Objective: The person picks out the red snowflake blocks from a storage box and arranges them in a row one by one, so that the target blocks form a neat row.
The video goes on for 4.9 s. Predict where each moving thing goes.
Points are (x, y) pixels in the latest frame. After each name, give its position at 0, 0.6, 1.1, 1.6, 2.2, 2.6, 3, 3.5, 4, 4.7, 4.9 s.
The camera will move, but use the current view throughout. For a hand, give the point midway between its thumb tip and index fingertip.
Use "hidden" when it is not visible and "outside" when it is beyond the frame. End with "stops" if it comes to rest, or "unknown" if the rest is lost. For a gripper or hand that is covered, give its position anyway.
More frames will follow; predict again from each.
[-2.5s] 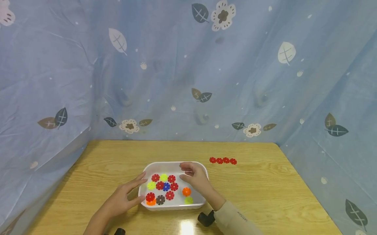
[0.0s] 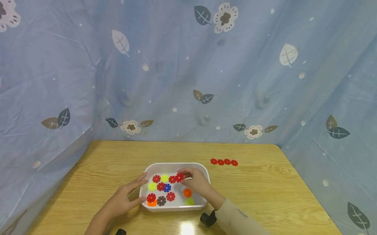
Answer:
red snowflake block: (180, 178) (206, 165) (232, 160) (242, 163) stops
right hand: (180, 178) (208, 165) (235, 160) (244, 163) (245, 164) (246, 163) (235, 158) (206, 165) (181, 177) (170, 196) (170, 199)

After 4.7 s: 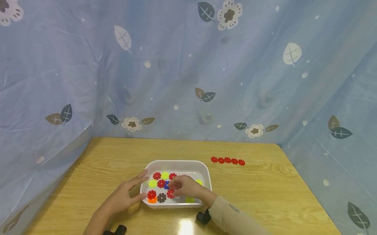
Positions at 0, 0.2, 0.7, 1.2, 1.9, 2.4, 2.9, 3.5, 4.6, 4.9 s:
red snowflake block: (171, 194) (171, 194) (172, 194) (172, 188) (193, 165) (216, 161) (216, 167) stops
right hand: (170, 193) (171, 196) (172, 198) (172, 192) (194, 166) (217, 162) (219, 167) (218, 168) (211, 163) (202, 165)

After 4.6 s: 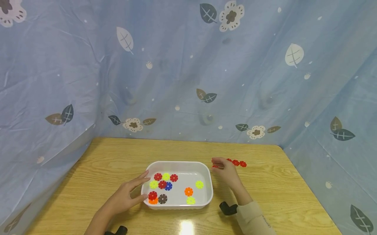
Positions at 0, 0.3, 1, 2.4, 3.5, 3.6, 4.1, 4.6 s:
red snowflake block: (174, 178) (174, 178) (174, 178) (174, 179) (176, 179) (176, 179) (178, 172) (196, 162)
right hand: (212, 165) (204, 166) (179, 172) (173, 181) (175, 181) (174, 180) (178, 173) (197, 163)

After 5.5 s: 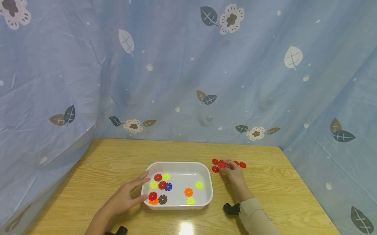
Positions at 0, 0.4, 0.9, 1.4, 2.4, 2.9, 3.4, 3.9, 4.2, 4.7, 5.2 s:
right hand: (223, 165) (226, 168) (227, 170) (227, 169) (193, 166) (171, 173) (163, 180) (163, 186) (163, 188) stops

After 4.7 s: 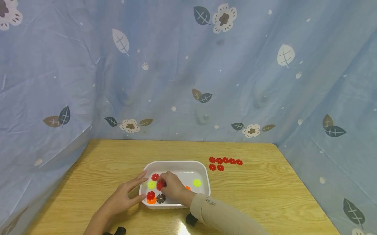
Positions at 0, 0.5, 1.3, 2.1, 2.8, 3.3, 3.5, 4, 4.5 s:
red snowflake block: (160, 185) (161, 185) (168, 175) (214, 162) (228, 165) (228, 167) stops
right hand: (160, 188) (159, 188) (169, 176) (215, 163) (231, 166) (231, 168) (231, 168) (230, 165) (212, 164)

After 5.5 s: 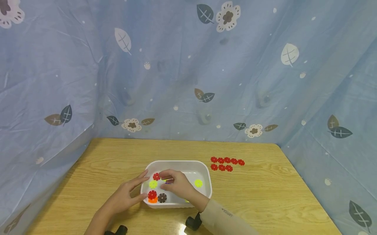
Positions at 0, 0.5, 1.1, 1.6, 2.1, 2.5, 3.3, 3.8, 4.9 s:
red snowflake block: (152, 195) (152, 195) (152, 194) (152, 193) (154, 189) (158, 180) (198, 161) (224, 163) (237, 167)
right hand: (159, 181) (151, 192) (151, 196) (152, 196) (152, 193) (159, 182) (199, 162) (224, 164) (240, 168)

